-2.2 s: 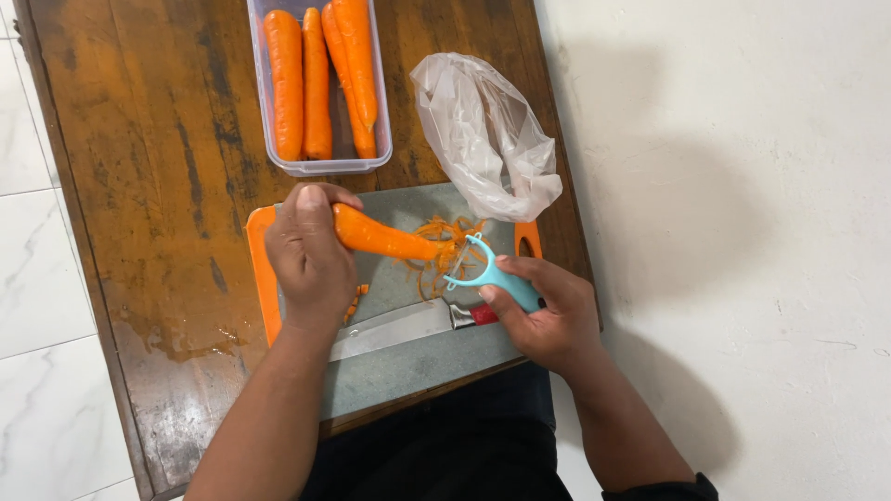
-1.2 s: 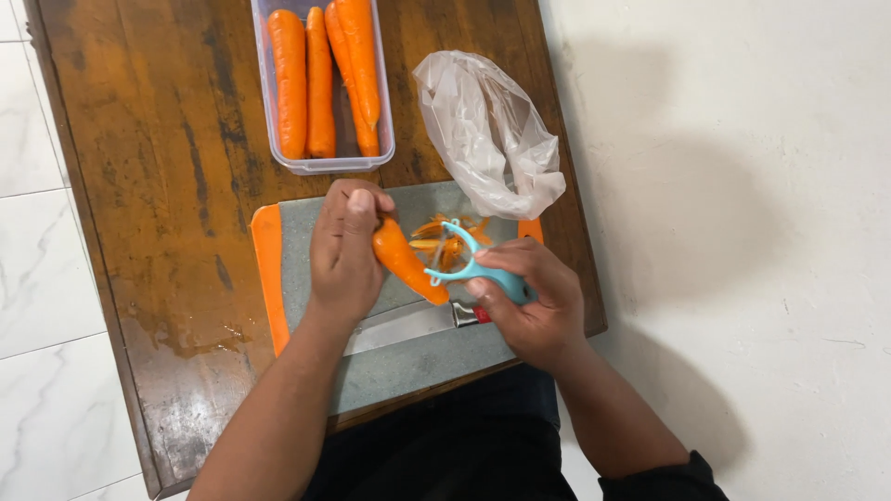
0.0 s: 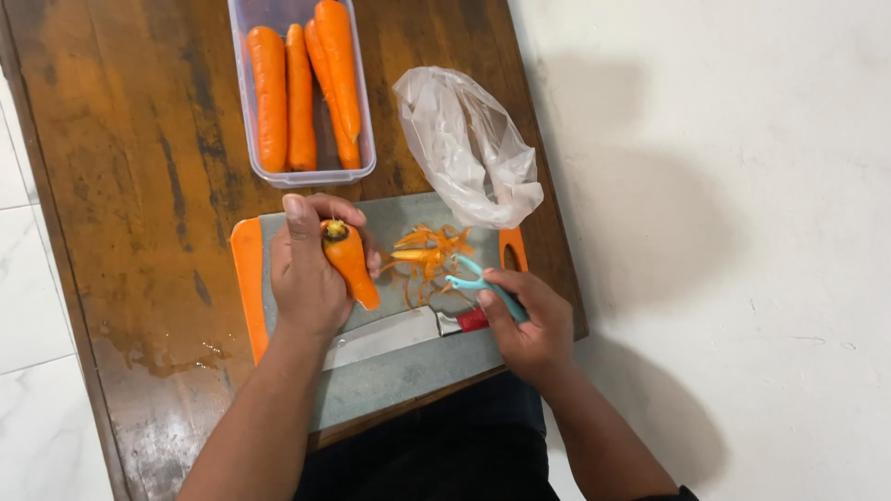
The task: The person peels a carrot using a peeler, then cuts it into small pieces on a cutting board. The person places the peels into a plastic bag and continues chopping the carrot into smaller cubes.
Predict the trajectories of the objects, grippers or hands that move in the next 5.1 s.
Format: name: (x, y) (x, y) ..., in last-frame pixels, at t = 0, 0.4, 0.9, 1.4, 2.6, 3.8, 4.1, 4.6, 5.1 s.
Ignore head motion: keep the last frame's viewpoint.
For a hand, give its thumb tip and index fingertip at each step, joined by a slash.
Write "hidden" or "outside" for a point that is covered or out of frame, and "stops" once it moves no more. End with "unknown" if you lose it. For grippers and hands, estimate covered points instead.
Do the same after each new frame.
peeled carrot: (349, 260) (356, 268) (408, 251) (394, 242) (411, 268) (405, 270) (406, 272) (402, 262) (398, 270)
light blue peeler: (487, 285) (471, 269) (498, 254) (487, 272) (475, 254) (483, 261) (466, 263) (462, 263) (478, 246)
left hand: (283, 202)/(356, 222) (337, 203)/(357, 210) (431, 271)/(425, 217) (413, 266)/(412, 206) (414, 288)/(418, 247) (423, 280)/(414, 278) (417, 288)/(422, 256) (417, 286)/(420, 243) (414, 288)/(418, 260)
right hand: (484, 290)/(485, 276) (471, 281)/(478, 256) (501, 267)/(495, 248) (483, 276)/(476, 275) (467, 239)/(493, 252) (470, 247)/(499, 259) (449, 248)/(484, 253) (445, 247)/(478, 256) (464, 232)/(498, 246)

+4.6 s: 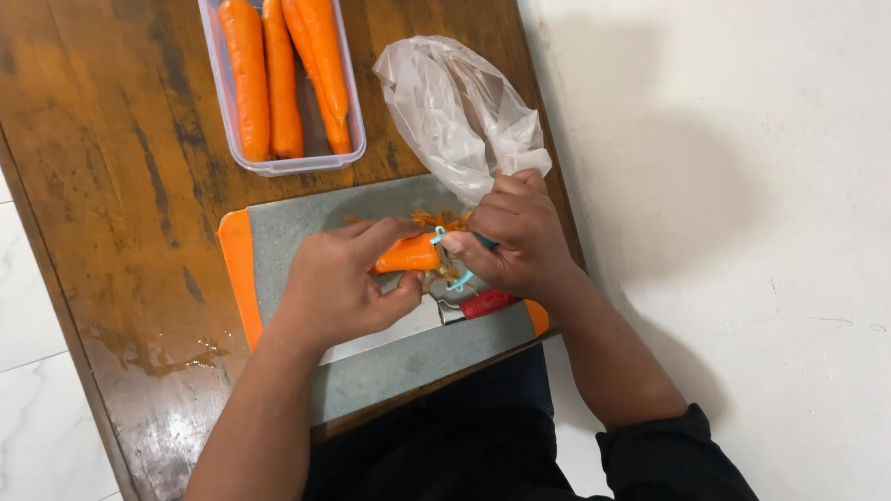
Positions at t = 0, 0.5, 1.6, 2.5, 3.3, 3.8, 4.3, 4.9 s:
peeled carrot: (401, 255) (397, 264) (408, 261) (381, 250) (378, 235) (374, 231) (338, 229) (356, 225)
light blue peeler: (464, 256) (478, 235) (470, 254) (492, 220) (479, 123) (499, 134) stops
red-handled knife: (423, 316) (423, 316) (423, 316) (423, 316) (423, 316) (423, 316) (487, 309) (461, 297)
thin carrot tip piece: hidden hidden hidden hidden (423, 246) (423, 246) (423, 246) (402, 245)
bunch of carrot peels: (439, 221) (439, 221) (439, 221) (439, 221) (439, 221) (439, 221) (439, 221) (426, 256)
left hand: (418, 279)/(420, 234) (414, 283)/(418, 252) (413, 278)/(414, 251) (400, 271)/(392, 244) (400, 239)/(394, 224) (393, 241)/(383, 203) (357, 232)/(317, 201) (380, 227)/(331, 199)
right hand: (445, 238)/(481, 245) (465, 221)/(501, 233) (449, 239)/(489, 247) (477, 208)/(508, 221) (485, 118)/(499, 126) (465, 354)/(466, 307) (540, 331)/(527, 323) (473, 348)/(469, 316)

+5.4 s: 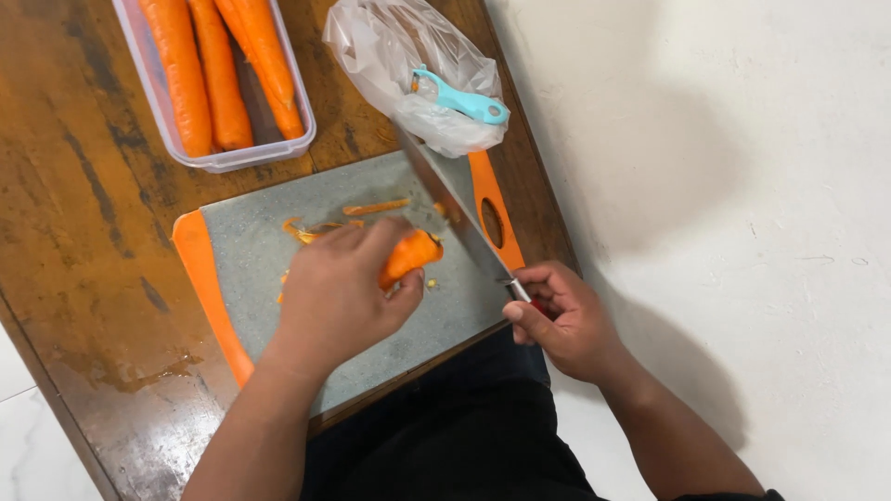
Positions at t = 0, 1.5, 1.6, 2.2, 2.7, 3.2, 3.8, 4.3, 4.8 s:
peeled carrot: (404, 259) (412, 258) (413, 258) (415, 259) (418, 258) (416, 258) (410, 262) (410, 264) (415, 273)
red-handled knife: (477, 244) (439, 246) (441, 247) (455, 256) (447, 243) (429, 229) (417, 220) (424, 227) (431, 233)
left hand: (411, 272)/(404, 238) (412, 277)/(411, 270) (410, 278)/(413, 269) (408, 277)/(410, 262) (413, 278)/(411, 265) (411, 276)/(410, 266) (407, 275)/(404, 262) stops
right hand: (509, 308)/(510, 289) (493, 314)/(466, 284) (494, 316)/(466, 285) (497, 321)/(472, 284) (486, 305)/(459, 266) (467, 290)/(442, 251) (456, 285)/(431, 242) (461, 293)/(436, 247) (466, 278)/(446, 232)

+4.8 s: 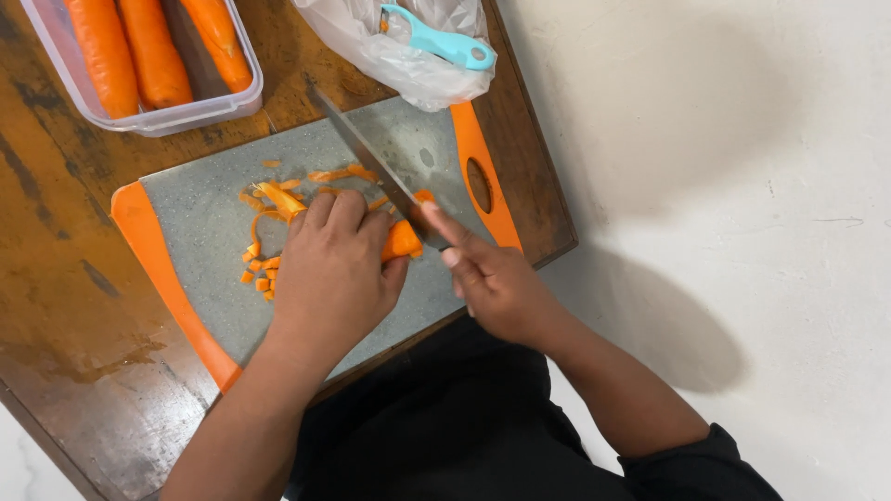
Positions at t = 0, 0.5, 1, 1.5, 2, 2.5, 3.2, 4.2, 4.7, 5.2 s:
peeled carrot: (397, 242) (372, 255) (295, 205) (278, 195) (251, 192) (244, 176) (249, 171) (251, 173) (261, 173) (238, 170)
light blue peeler: (437, 42) (437, 42) (437, 42) (437, 42) (437, 42) (437, 42) (437, 42) (437, 42) (437, 42) outside
red-handled knife: (404, 202) (447, 214) (457, 204) (434, 231) (420, 178) (385, 186) stops
translucent plastic bag: (402, 38) (402, 38) (402, 38) (402, 38) (402, 38) (402, 38) (402, 38) (402, 38) outside outside
carrot stem end piece: (425, 199) (414, 212) (414, 212) (394, 246) (390, 255) stops
bunch of carrot peels: (338, 178) (338, 178) (338, 178) (337, 229) (322, 231) (310, 226) (340, 214) outside stops
left hand: (396, 260)/(383, 230) (381, 286)/(379, 247) (319, 194)/(289, 160) (291, 177)/(277, 155) (273, 192)/(243, 146) (263, 163)/(215, 121) (270, 160)/(227, 118) (274, 165)/(231, 129) (282, 169)/(241, 131) (256, 160)/(213, 127)
right hand: (451, 248)/(428, 196) (499, 244)/(475, 228) (506, 239)/(499, 245) (491, 257)/(482, 256) (460, 225)/(463, 191) (341, 244)/(341, 175) (388, 224)/(389, 223) outside (497, 13)/outside (471, 14)/(478, 3)

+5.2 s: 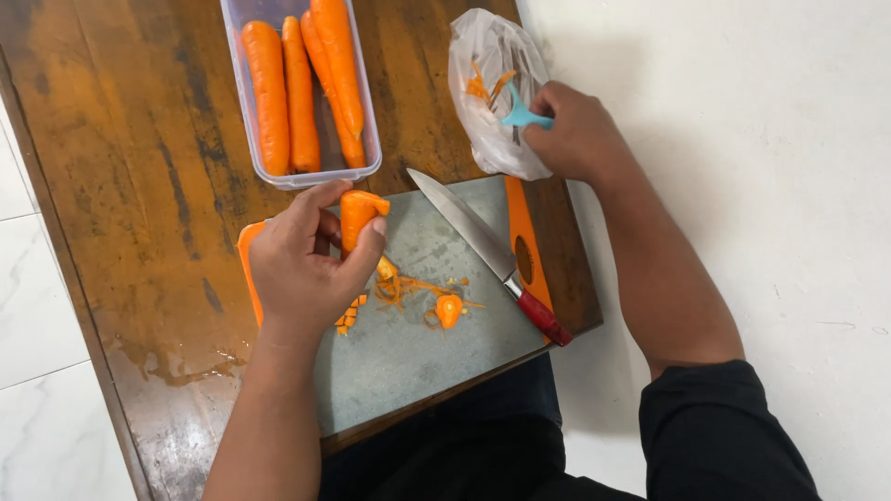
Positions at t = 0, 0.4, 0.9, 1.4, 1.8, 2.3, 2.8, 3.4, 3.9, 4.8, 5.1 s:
peeled carrot: (358, 225) (357, 226) (358, 223) (348, 229) (339, 223) (340, 220) (369, 268) (328, 273) (327, 253) (351, 255) (348, 252)
light blue peeler: (525, 116) (552, 92) (586, 95) (506, 205) (492, 208) stops
thin carrot tip piece: (386, 269) (386, 269) (386, 269) (386, 269) (386, 269) (373, 271) (414, 242) (370, 213) (352, 190) (380, 192) (373, 189)
bunch of carrot peels: (404, 289) (404, 289) (404, 289) (404, 289) (404, 289) (404, 289) (404, 289) (404, 289) (384, 297) (418, 271) (502, 233)
left hand: (373, 220)/(349, 193) (372, 220)/(349, 193) (371, 219)/(350, 194) (366, 220)/(343, 185) (356, 208)/(332, 178) (357, 208)/(333, 176) (397, 248)/(395, 216) (351, 255)/(371, 219) (345, 231)/(359, 196) (372, 240)/(368, 204) (366, 231)/(364, 198)
right hand: (533, 132)/(539, 125) (559, 105)/(559, 97) (592, 116)/(595, 111) (510, 211)/(518, 198) (469, 238)/(473, 232) (390, 287)/(395, 268) (424, 254)/(423, 229) (397, 230)/(372, 230) (397, 307)/(373, 279) (430, 266)/(416, 268) (508, 228)/(507, 212)

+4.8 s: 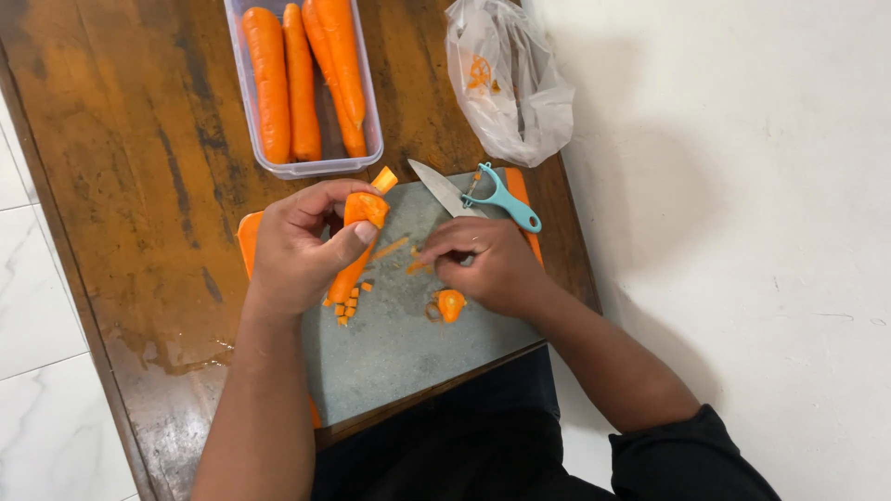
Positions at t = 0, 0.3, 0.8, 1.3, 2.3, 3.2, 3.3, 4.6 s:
translucent plastic bag: (508, 81) (508, 81) (508, 81) (508, 81) (508, 81) (508, 81) (508, 81) (453, 112)
thin carrot tip piece: (384, 180) (379, 177) (379, 175) (368, 172) (367, 172) (377, 174) (381, 178) (387, 183)
bunch of carrot peels: (480, 74) (480, 74) (480, 74) (480, 74) (480, 74) (480, 74) (480, 74) (453, 123)
bunch of carrot peels: (420, 262) (505, 223) (494, 86) (494, 86) (494, 86) (494, 86) (494, 86) (453, 137)
left hand: (375, 229)/(372, 194) (370, 220)/(367, 188) (373, 220)/(370, 191) (359, 214)/(360, 185) (367, 218)/(363, 183) (372, 220)/(368, 187) (376, 224)/(371, 190) (382, 222)/(379, 199)
right hand: (433, 257)/(419, 258) (511, 218)/(511, 203) (536, 61)/(515, 60) (472, 143)/(464, 142) (421, 219)/(422, 220) (446, 273)/(433, 274) (477, 223)/(465, 222) (492, 184)/(476, 149)

